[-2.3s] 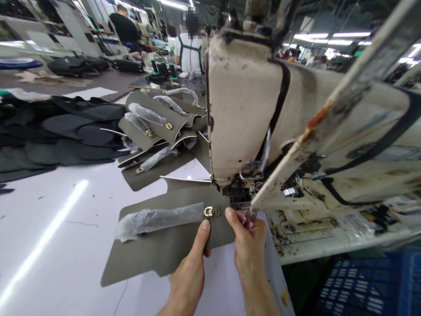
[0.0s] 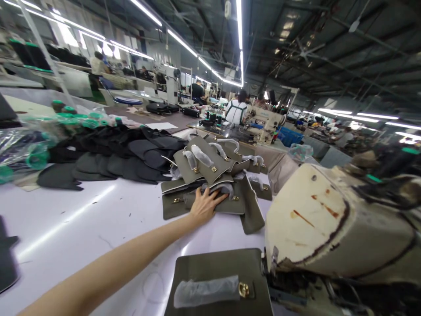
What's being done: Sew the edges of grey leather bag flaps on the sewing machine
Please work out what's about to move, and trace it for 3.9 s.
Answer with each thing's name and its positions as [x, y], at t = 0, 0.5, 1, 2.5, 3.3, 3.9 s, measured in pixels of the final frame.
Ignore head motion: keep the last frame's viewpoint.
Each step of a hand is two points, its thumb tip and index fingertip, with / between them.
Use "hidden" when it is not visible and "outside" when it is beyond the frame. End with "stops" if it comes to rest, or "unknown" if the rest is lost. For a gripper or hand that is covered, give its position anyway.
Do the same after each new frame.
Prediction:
grey leather bag flap with handle: [218, 288] [218, 288] [218, 288] [214, 292] [214, 293] [205, 289]
grey leather bag flap with handle: [218, 199] [228, 181] [220, 191] stops
left hand: [214, 208]/[227, 193] [249, 183]/[250, 176] [211, 243]/[209, 249] outside outside [253, 288]/[253, 248]

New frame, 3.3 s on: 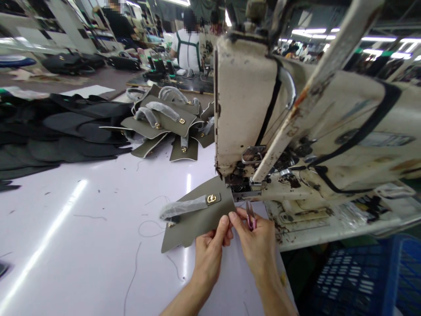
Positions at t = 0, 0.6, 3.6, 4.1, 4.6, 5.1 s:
grey leather bag flap with handle: [199, 216] [189, 216] hidden [178, 241] [225, 246] [230, 244]
pink-handled thread snips: [251, 219] [254, 217] hidden [235, 202] [249, 200] [249, 198]
left hand: [226, 219]/[231, 239] [219, 200]/[217, 176] unknown

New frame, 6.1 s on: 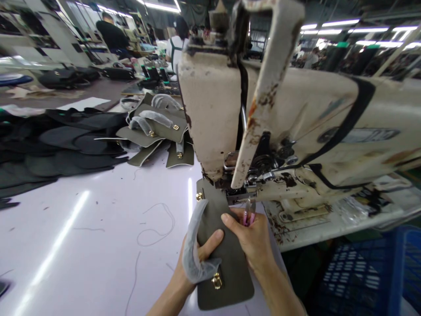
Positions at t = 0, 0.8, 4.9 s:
grey leather bag flap with handle: [222, 246] [226, 245] [197, 200]
pink-handled thread snips: [249, 215] [254, 215] [234, 202]
left hand: [222, 229]/[211, 208] [222, 204]/[230, 212] unknown
right hand: [223, 215]/[222, 217] [230, 214]/[230, 228] [218, 194]/[214, 211]

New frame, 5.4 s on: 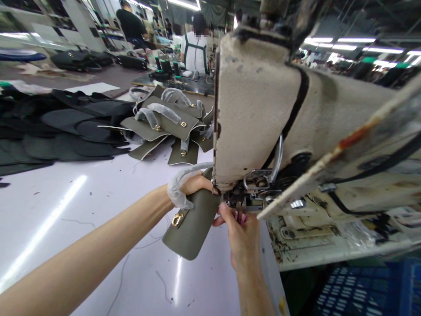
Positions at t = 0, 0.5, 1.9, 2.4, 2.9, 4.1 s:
grey leather bag flap with handle: [199, 209] [200, 207] [201, 212] [203, 215] [211, 216] [212, 218]
pink-handled thread snips: [240, 215] [240, 215] [240, 214] [238, 218] [246, 218] [262, 223]
right hand: [223, 204]/[217, 220] [223, 203]/[216, 221] [222, 205]/[217, 218] [219, 208]/[216, 222] [224, 211]/[221, 221] [244, 215]/[252, 235]

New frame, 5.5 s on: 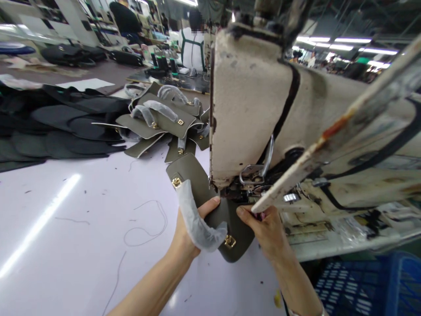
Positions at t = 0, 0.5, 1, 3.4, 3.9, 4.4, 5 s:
grey leather bag flap with handle: [208, 208] [210, 202] [208, 196] [211, 180] [208, 180] [200, 169] [210, 193]
pink-handled thread snips: [259, 215] [254, 217] [250, 221] [231, 227] [233, 228] [236, 224] [234, 230]
right hand: [238, 209]/[236, 217] [234, 212]/[232, 225] [228, 212]/[234, 233] [214, 211]/[207, 219] [219, 213]/[209, 220] [217, 209]/[209, 216] [219, 213]/[209, 220]

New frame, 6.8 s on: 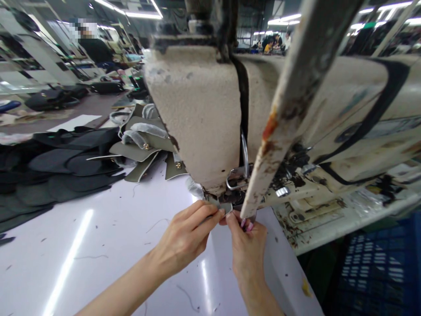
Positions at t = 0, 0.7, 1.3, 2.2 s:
grey leather bag flap with handle: [219, 204] [214, 202] [200, 176] [182, 171]
left hand: [208, 221]/[225, 215] [201, 205]/[209, 210] [214, 187]/[211, 184] [208, 189]/[199, 184]
right hand: [229, 214]/[223, 230] [228, 211]/[222, 227] [227, 211]/[222, 222] [224, 205]/[218, 214]

